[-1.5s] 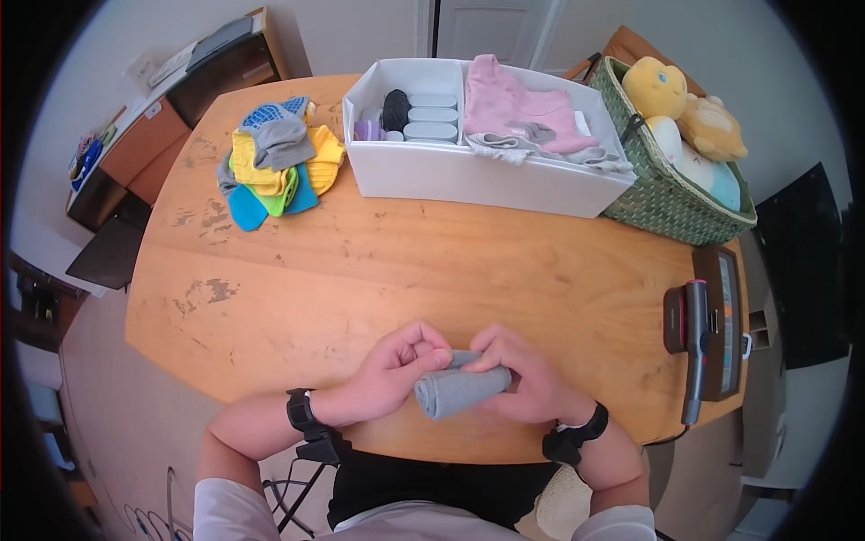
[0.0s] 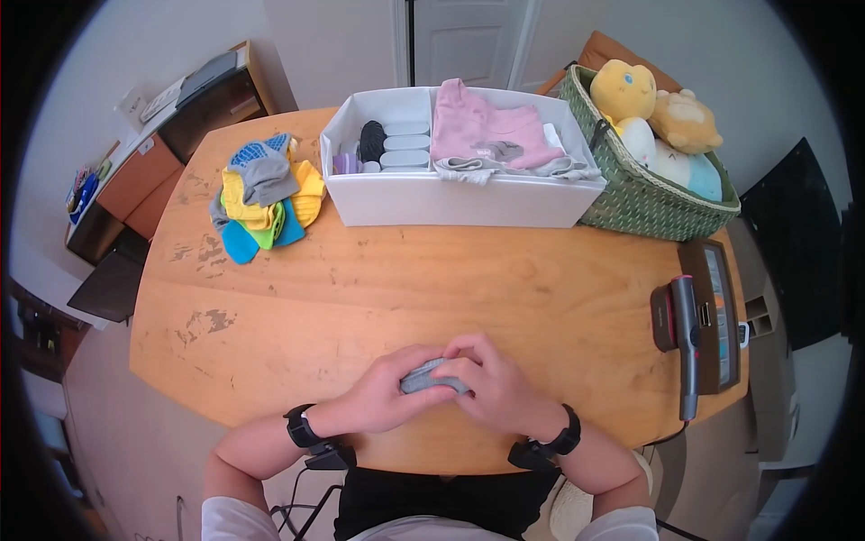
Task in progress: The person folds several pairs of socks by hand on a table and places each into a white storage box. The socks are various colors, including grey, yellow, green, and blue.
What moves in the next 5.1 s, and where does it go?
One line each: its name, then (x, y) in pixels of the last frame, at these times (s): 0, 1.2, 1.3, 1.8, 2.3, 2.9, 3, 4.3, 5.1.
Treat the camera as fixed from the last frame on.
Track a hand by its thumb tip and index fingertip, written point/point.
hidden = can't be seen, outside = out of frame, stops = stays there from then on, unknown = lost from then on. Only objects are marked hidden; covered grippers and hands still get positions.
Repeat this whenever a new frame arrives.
rolled light grey sock bundle: (432, 379) (429, 385) (429, 384) (434, 369) (443, 353) (445, 368) (443, 374) (446, 356) (447, 345)
left hand: (446, 396)/(452, 353) (445, 391)/(439, 361) (443, 389)/(437, 359) (438, 388)/(442, 345) (428, 380)/(431, 330) (421, 400)/(412, 362) (422, 407)/(409, 372) (427, 375)/(433, 329) (427, 360)/(435, 317)
right hand: (449, 384)/(440, 374) (452, 389)/(422, 372) (454, 388)/(423, 371) (460, 376)/(446, 348) (452, 378)/(455, 331) (462, 379)/(460, 346) (461, 383)/(461, 351) (459, 378)/(461, 338) (457, 365)/(460, 332)

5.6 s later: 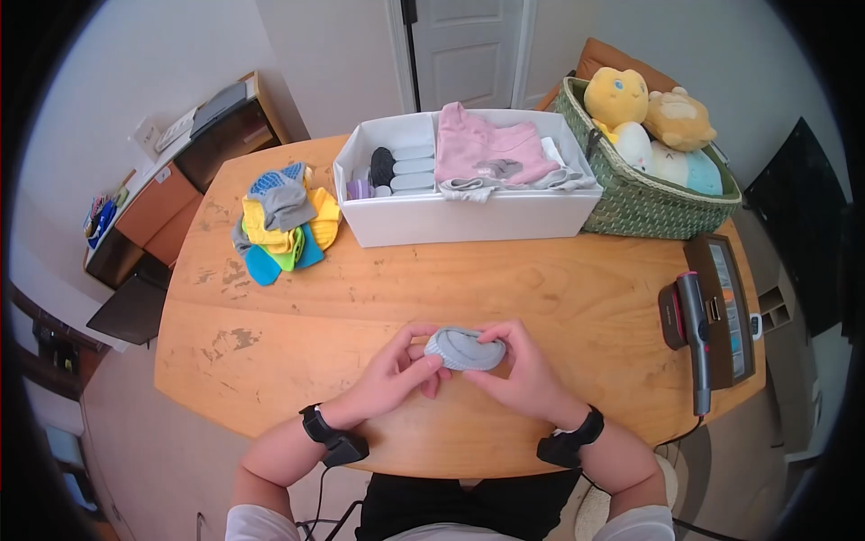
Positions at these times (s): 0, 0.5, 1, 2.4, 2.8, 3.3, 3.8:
rolled light grey sock bundle: (465, 349) (462, 358) (459, 366) (448, 355) (456, 338) (453, 349) (449, 354)
left hand: (432, 361)/(443, 337) (426, 352)/(438, 342) (425, 354)/(436, 343) (419, 353)/(435, 334) (434, 361)/(441, 337) (451, 358)/(447, 346) (450, 365)/(440, 348)
right hand: (469, 371)/(479, 337) (470, 377)/(466, 340) (470, 380)/(459, 347) (467, 373)/(446, 342) (477, 363)/(458, 343) (467, 361)/(465, 332) (465, 361)/(462, 337)

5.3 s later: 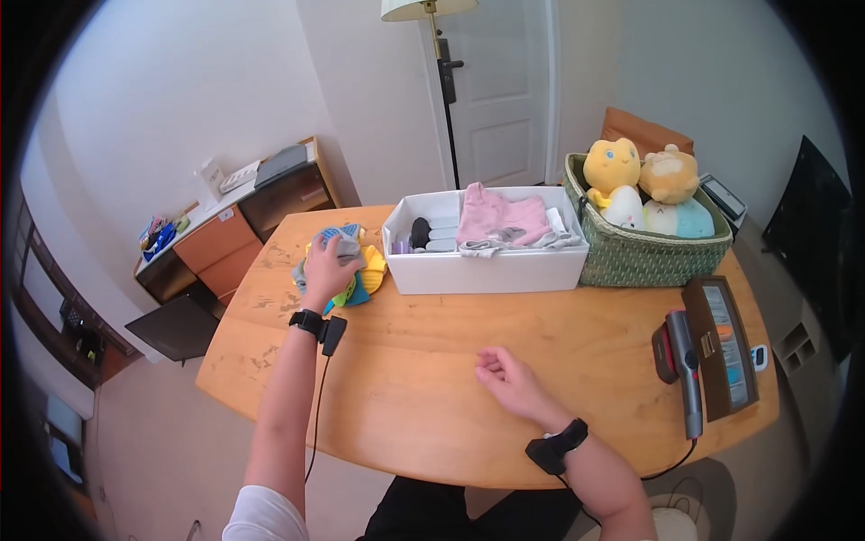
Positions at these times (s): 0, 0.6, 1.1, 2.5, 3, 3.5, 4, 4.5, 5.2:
grey sock with blue grip sole: (346, 249) (342, 252) (355, 231) (473, 394) (477, 387) (473, 382) (471, 374) (469, 375) (480, 375)
grey sock with blue grip sole: (339, 234) (335, 237) (370, 253) (466, 321) stops
left hand: (350, 250)/(341, 236) (330, 259)/(327, 248) (337, 231)/(336, 223) (459, 365)/(462, 354) (465, 370)/(465, 360) (451, 348)/(459, 356) (452, 352)/(454, 348) (448, 347)/(442, 333) (459, 361)/(466, 359)
right hand: (478, 371)/(481, 356) (477, 372)/(480, 358) (480, 372)/(481, 357) (534, 333)/(546, 314) (482, 371)/(486, 362) (484, 367)/(484, 367) (487, 361)/(487, 364) unknown

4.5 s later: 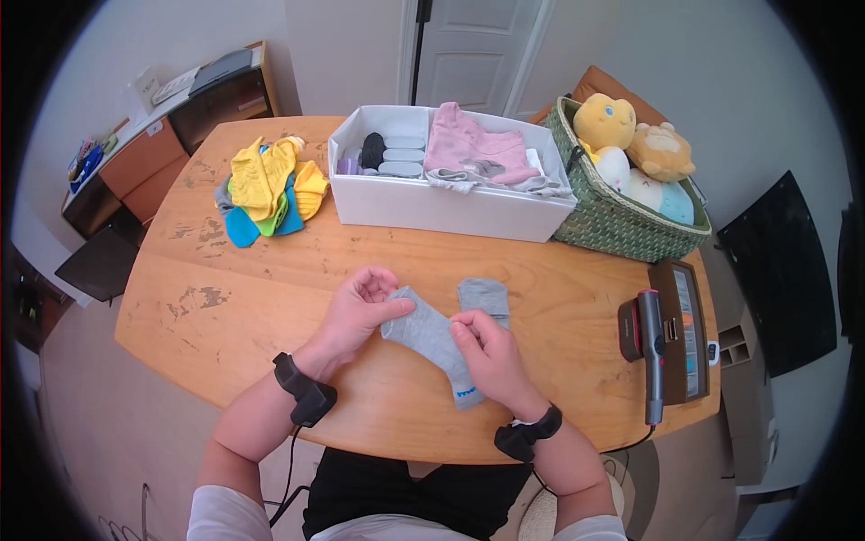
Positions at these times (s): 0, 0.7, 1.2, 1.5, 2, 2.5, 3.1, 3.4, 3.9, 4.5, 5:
grey sock with blue grip sole: (434, 341) (445, 341) (418, 311) (435, 306) (406, 332) (431, 339) (433, 340) (403, 312) (414, 312) (418, 332) (413, 308)
grey sock with blue grip sole: (482, 299) (482, 299) (482, 299) (482, 299) (482, 299) (482, 299) (482, 299) (482, 299) (478, 325) (482, 333) (475, 332)
left hand: (406, 301)/(398, 282) (419, 319)/(425, 316) (376, 264)/(382, 275) (393, 280)/(395, 293) (406, 295)/(408, 299) (417, 316)/(425, 311) (410, 302)/(423, 310) (391, 276)/(404, 273) (406, 304)/(406, 270) (412, 336)/(422, 283) (406, 319)/(397, 255)

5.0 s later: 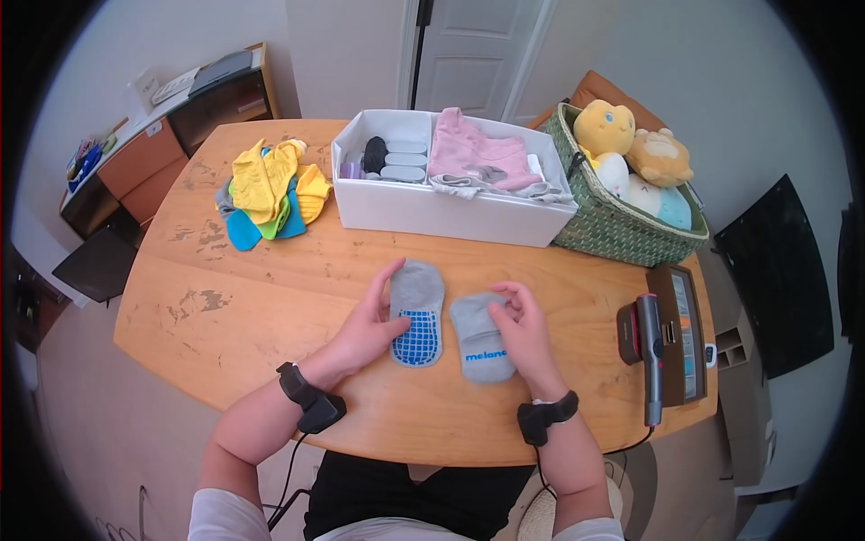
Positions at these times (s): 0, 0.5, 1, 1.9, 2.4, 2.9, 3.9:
grey sock with blue grip sole: (416, 312) (420, 345) (419, 341) (416, 331) (426, 330) (435, 340) (434, 347)
grey sock with blue grip sole: (484, 337) (452, 338) (445, 338) (470, 330) (457, 356) (452, 338) (441, 343)
left hand: (409, 324)/(401, 260) (420, 355)/(435, 288) (418, 344)/(426, 281) (431, 342)/(424, 282) (422, 328)/(422, 284) (422, 327)/(427, 291) (431, 331)/(435, 290)
right hand: (489, 307)/(491, 289) (463, 331)/(464, 297) (465, 340)/(468, 297) (499, 296)/(478, 288) (459, 343)/(452, 313) (458, 328)/(461, 309) (445, 345)/(441, 329)

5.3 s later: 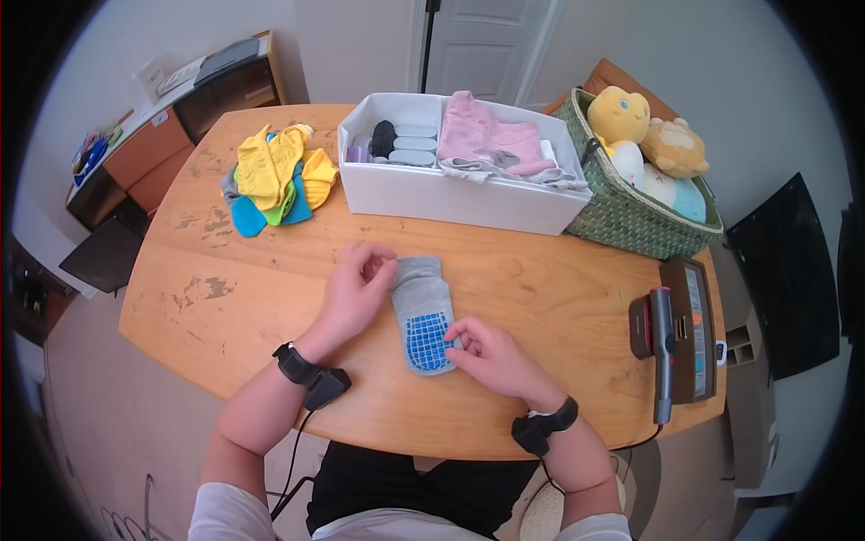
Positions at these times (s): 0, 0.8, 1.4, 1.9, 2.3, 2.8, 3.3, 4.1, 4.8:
left hand: (393, 267)/(389, 250) (404, 284)/(399, 280) (403, 283)/(402, 275) (425, 299)/(437, 290) (426, 378)/(425, 366) (425, 363)/(422, 361) (421, 361)/(418, 356) (413, 361)/(411, 356) (420, 374)/(422, 362)
right hand: (448, 352)/(448, 340) (446, 356)/(448, 342) (447, 355)/(451, 340) (440, 376)/(436, 366) (446, 362)/(449, 352) (450, 358)/(453, 349) (438, 361)/(448, 356) (436, 368)/(439, 356) (442, 366)/(448, 358)

